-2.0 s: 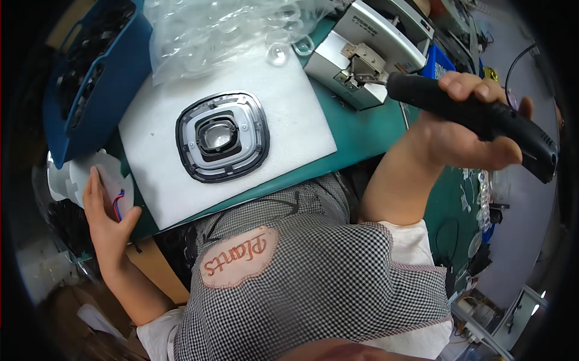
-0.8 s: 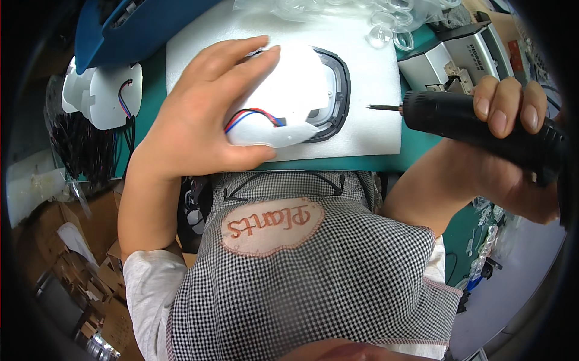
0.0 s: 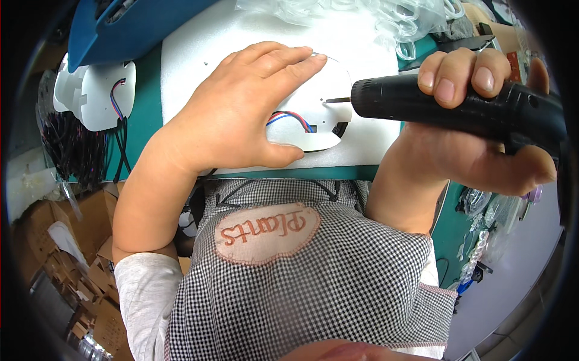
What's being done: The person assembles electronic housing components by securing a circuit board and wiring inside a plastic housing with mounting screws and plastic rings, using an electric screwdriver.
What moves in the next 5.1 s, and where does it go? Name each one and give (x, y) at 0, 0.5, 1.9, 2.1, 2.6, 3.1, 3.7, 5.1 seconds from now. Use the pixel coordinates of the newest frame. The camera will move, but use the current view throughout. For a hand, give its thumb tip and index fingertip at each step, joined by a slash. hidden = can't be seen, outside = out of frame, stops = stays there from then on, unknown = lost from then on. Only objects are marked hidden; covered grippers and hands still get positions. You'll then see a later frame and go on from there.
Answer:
black electric screwdriver: (457, 106) (454, 98) (486, 131) (453, 117) (423, 92) (326, 146) (399, 77) (454, 63)
left hand: (282, 138)/(322, 59) (283, 138)/(325, 61) (286, 165)/(300, 42) (280, 155)/(282, 44) (282, 144)/(291, 44) (286, 138)/(291, 45) (282, 136)/(288, 44) (97, 170)/(103, 142)

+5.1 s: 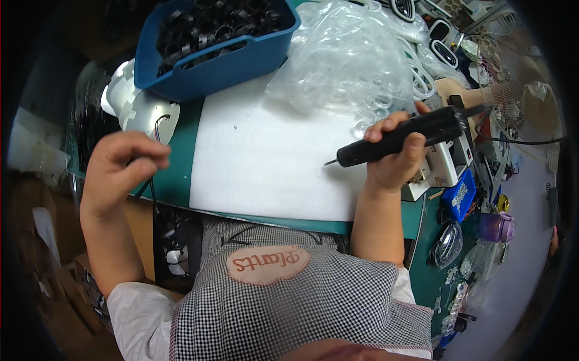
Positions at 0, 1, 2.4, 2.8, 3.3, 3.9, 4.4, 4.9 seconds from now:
black electric screwdriver: (403, 138) (371, 123) (394, 126) (411, 130) (409, 129) (410, 128) (407, 131) (404, 132)
black and silver square housing: hidden (414, 8) (365, 45) (287, 163) (297, 163) stops
clear plastic lens: hidden hidden hidden hidden hidden (312, 131) (295, 160) (297, 162)
left hand: (155, 168)/(163, 152) (391, 9)/(401, 6) outside/(328, 16) (255, 144)/(246, 146) (332, 109)/(346, 102) (315, 129)/(314, 121) (292, 153)/(288, 150) (292, 187)/(299, 161)
right hand: (421, 140)/(416, 102) (349, 120)/(364, 109) (376, 117)/(401, 103) (393, 115)/(427, 110) (390, 113)/(419, 109) (396, 112)/(425, 103) (398, 112)/(420, 105) (400, 112)/(415, 109)

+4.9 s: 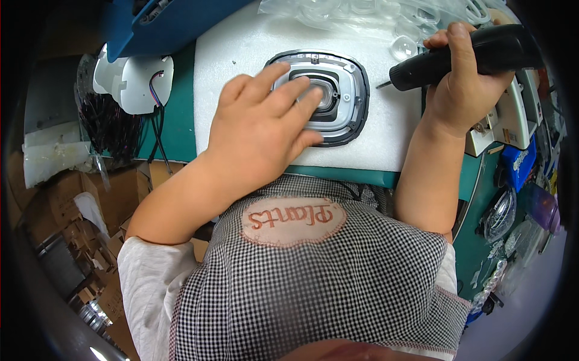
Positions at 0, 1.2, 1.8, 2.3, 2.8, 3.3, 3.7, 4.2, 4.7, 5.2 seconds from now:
white circuit board with wires: (146, 85) (146, 85) (146, 85) (146, 85) (146, 85) (146, 85) (146, 85) (146, 85) (143, 75) (134, 92)
left hand: (310, 129)/(315, 95) (304, 127)/(315, 90) outside outside (296, 113)/(299, 104) (300, 110)/(314, 85) (301, 111)/(312, 75) (183, 74)/(148, 50) (163, 81)/(130, 63) (162, 93)/(118, 90)
right hand: (454, 26)/(475, 27) (454, 31)/(491, 29) (451, 35)/(492, 29) (448, 32)/(490, 30) (451, 27)/(485, 24) (454, 27)/(479, 26) (454, 26)/(483, 24) (462, 35)/(493, 29) stops

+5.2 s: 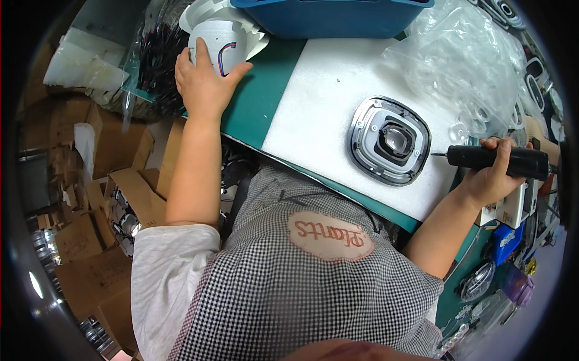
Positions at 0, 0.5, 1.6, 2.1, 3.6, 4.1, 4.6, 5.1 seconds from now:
black electric screwdriver: (498, 160) (514, 183) (522, 228) (496, 214) (495, 171) (505, 165) (507, 160) (529, 235)
white circuit board with wires: (218, 50) (217, 49) (302, 61) (394, 144) (396, 141) (394, 142) (394, 141) (402, 146)
left hand: (242, 67)/(202, 37) (225, 62)/(197, 32) (307, 132)/(301, 21) (359, 167)/(409, 119) (378, 171)/(415, 127) (377, 169)/(417, 126) (377, 170)/(417, 128) (366, 168)/(410, 126)
right hand: (503, 139)/(523, 141) (525, 166)/(546, 173) (541, 259)/(554, 222) (523, 287)/(547, 212) (493, 272)/(551, 113) (490, 251)/(537, 108) (507, 232)/(536, 93) unknown

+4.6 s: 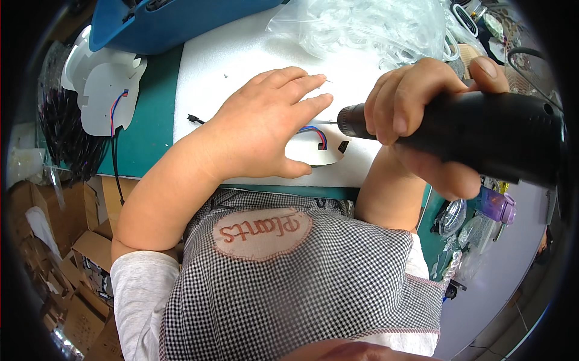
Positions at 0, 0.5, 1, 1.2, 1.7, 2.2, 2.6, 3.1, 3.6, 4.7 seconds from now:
black electric screwdriver: (457, 128) (497, 181) (498, 184) (497, 181) (457, 170) (415, 142) (416, 150) (395, 147) (410, 142) (449, 124)
left hand: (297, 156)/(328, 97) (284, 159)/(320, 96) unknown
right hand: (469, 221)/(491, 27) (524, 236)/(538, 167) (523, 204)/(531, 180) (524, 198)/(530, 171) (494, 279)/(537, 166) (470, 282)/(528, 112) (451, 286)/(529, 101) (404, 284)/outside (428, 229)/(472, 37) (506, 181)/(503, 102)

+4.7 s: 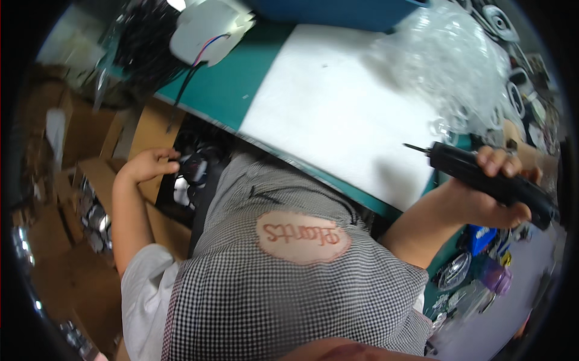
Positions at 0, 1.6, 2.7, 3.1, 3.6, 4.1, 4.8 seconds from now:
black electric screwdriver: (490, 179) (468, 187) (476, 164) (485, 167) (479, 166) (477, 165) (482, 175)
black and silver square housing: hidden outside outside (385, 85) (336, 118) (357, 147) (356, 134)
left hand: (176, 170)/(174, 158) (445, 1)/outside unknown
right hand: (522, 233)/(532, 170) (468, 165)/(449, 154) (459, 158)/(481, 141) (492, 161)/(498, 147) (502, 164)/(502, 145) (504, 166)/(504, 145) (505, 184)/(508, 153)

